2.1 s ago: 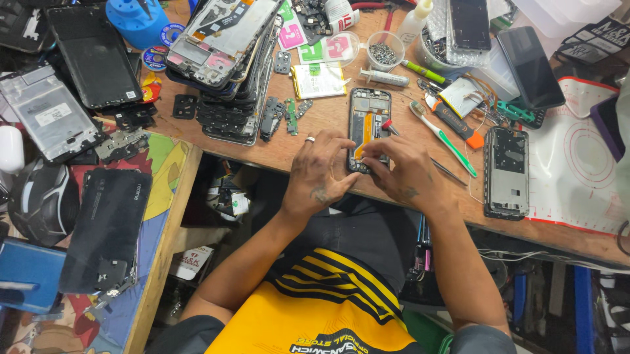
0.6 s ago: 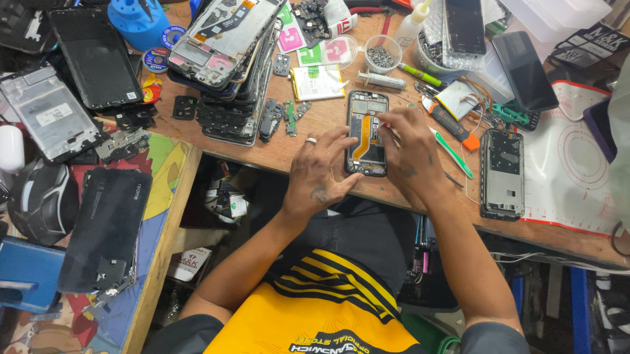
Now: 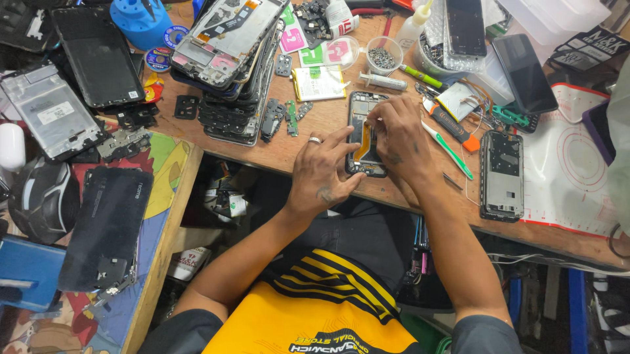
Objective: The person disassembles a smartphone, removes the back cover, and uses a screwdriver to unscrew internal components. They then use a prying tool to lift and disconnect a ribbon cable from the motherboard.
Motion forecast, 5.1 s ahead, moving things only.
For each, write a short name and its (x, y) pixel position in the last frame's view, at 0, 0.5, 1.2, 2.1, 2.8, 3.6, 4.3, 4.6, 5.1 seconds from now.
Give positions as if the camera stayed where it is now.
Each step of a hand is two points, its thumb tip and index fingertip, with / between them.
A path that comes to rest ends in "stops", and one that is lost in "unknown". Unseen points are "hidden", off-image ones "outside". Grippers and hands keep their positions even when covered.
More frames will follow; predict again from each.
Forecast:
orange ribbon cable: (364, 143) (369, 147) (387, 141) (392, 142) (374, 147) (381, 115) (340, 68) (462, 92) hidden
left hand: (361, 179)/(356, 148) (360, 179)/(355, 147) (360, 180)/(357, 149) (370, 152)/(361, 137) (365, 147)/(361, 146) (364, 156)/(361, 156) (363, 156)/(359, 155) (362, 155)/(357, 153) (365, 147)/(361, 148)
right hand: (375, 121)/(374, 118) (385, 140)/(384, 131) (404, 126)/(408, 121) (417, 133)/(427, 122) (376, 151)/(381, 136) (381, 114)/(387, 112) (342, 80)/(340, 64) (466, 95)/(458, 77) (431, 136)/(431, 127)

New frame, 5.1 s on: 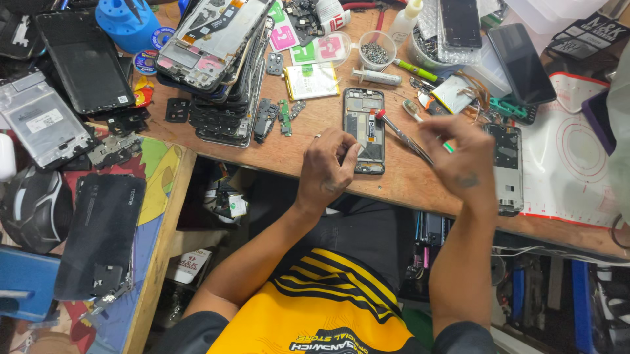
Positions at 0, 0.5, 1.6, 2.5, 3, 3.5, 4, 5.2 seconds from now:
small charging circuit board: (366, 167) (366, 167) (366, 167) (366, 167) (359, 168) (357, 167) (356, 165) (358, 158)
right hand: (425, 133)/(426, 124) (370, 172)/(373, 164) (360, 181)/(361, 169) (370, 178)/(382, 165) (358, 179)/(369, 164) (361, 177)/(371, 164) (362, 178)/(372, 164) (362, 169)/(374, 165)

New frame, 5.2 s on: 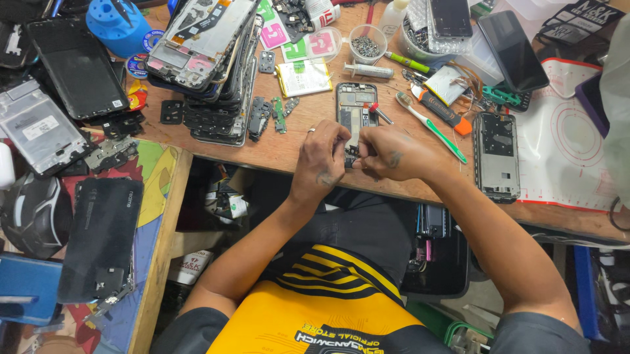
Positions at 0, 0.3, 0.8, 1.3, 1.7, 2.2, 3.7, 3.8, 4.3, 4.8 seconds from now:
opened smartphone frame: (356, 125) (356, 126) (361, 152) (356, 135) (358, 123) (352, 126) (370, 121) (369, 122) stops
small charging circuit board: (353, 150) (360, 153) (306, 99) (284, 108) stops
red-capped precision screwdriver: (386, 117) (386, 117) (386, 117) (386, 117) (386, 117) (405, 104) stops
left hand: (342, 142)/(345, 137) (342, 142)/(345, 137) (338, 146)/(342, 139) (328, 136)/(332, 129) (346, 136)/(337, 103) (345, 130)/(334, 102) (359, 139)/(363, 124) (357, 144)/(362, 124) (357, 149)/(367, 116) (339, 105)/(355, 112)
right hand: (359, 162)/(370, 157) (367, 158)/(381, 145) (308, 113)/(311, 98) (338, 95)/(337, 85) (368, 156)/(382, 129) (392, 135)/(403, 116) (362, 157)/(383, 116) (363, 158)/(386, 119) (362, 157)/(385, 125) (367, 166)/(396, 113)

